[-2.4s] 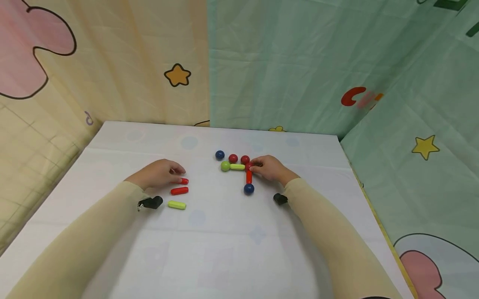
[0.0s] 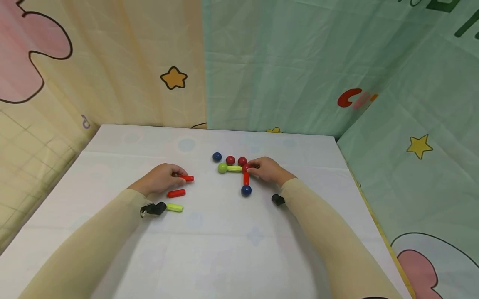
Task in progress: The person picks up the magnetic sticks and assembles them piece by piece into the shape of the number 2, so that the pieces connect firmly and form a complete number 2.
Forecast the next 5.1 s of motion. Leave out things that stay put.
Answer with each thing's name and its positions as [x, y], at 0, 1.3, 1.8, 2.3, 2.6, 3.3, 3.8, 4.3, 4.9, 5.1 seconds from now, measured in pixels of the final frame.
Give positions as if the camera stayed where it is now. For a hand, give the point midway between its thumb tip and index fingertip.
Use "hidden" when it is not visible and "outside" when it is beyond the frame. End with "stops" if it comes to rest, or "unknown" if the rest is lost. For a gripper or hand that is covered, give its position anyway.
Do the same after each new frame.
red magnetic stick: [186, 178] [220, 185] [229, 188] [233, 189] stops
left hand: [183, 182] [219, 189] [228, 191] [232, 192] stops
right hand: [245, 169] [245, 169] [245, 170] [245, 170] [245, 170] [245, 170] [245, 170] [247, 169] [246, 184] [243, 190]

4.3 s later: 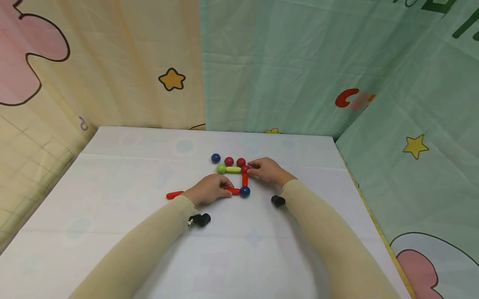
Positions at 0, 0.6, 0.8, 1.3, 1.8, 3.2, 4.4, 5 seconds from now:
blue magnetic ball: [216, 158] [216, 158] [216, 158] [216, 158] [216, 158] [216, 158] [211, 160] [204, 167]
left hand: [231, 194] [231, 194] [231, 194] [231, 194] [231, 194] [214, 158] [210, 160] [203, 168]
right hand: [246, 169] [245, 185] [242, 190] stops

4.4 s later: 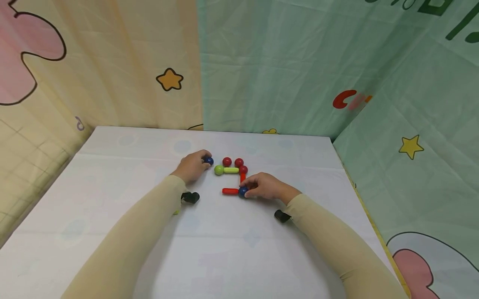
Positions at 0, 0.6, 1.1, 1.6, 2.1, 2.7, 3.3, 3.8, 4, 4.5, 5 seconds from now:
blue magnetic ball: [209, 161] [202, 167] [204, 178] [212, 186] [217, 190] stops
left hand: [208, 161] [201, 169] [204, 178] [212, 187] [217, 191] [217, 191] [217, 192] [208, 188] [196, 187] [173, 194] [173, 197]

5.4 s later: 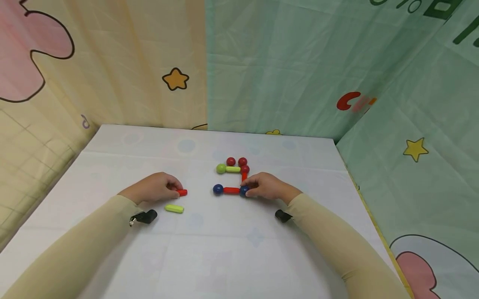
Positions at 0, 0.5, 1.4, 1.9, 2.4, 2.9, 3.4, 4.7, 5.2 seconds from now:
red magnetic stick: [180, 193] [189, 191] [206, 197] [208, 196] [211, 196] [213, 198] stops
left hand: [177, 195] [187, 194] [203, 199] [206, 199] [210, 199] [212, 199] [214, 196] [212, 193] [213, 192]

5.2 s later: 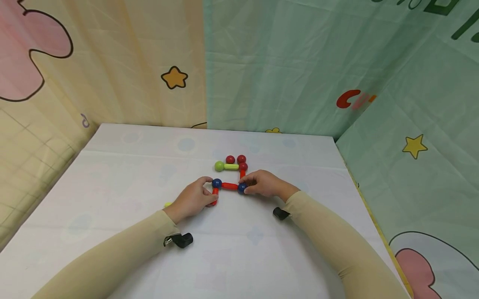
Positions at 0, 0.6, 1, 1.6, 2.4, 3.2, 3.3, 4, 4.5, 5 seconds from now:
red magnetic ball: [230, 159] [230, 159] [230, 159] [230, 159] [230, 159] [230, 160] [230, 160] [228, 156] [216, 155] [206, 162]
left hand: [213, 190] [212, 192] [212, 192] [211, 185] [216, 159] [229, 159] [229, 159] [226, 156] [214, 155] [205, 162]

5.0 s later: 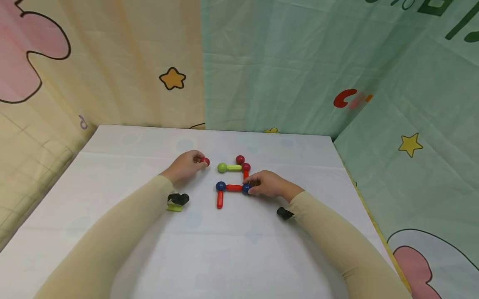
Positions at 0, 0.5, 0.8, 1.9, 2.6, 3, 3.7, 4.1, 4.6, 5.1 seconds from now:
red magnetic ball: [205, 162] [201, 170] [198, 174] [200, 194] [211, 207] [213, 209] [216, 210] stops
left hand: [203, 163] [199, 170] [197, 175] [199, 195] [211, 210] [214, 211] [218, 210] stops
right hand: [244, 190] [244, 189] [242, 186] [218, 187] [217, 184] [217, 185] [217, 185] [217, 185] [240, 185] [241, 188]

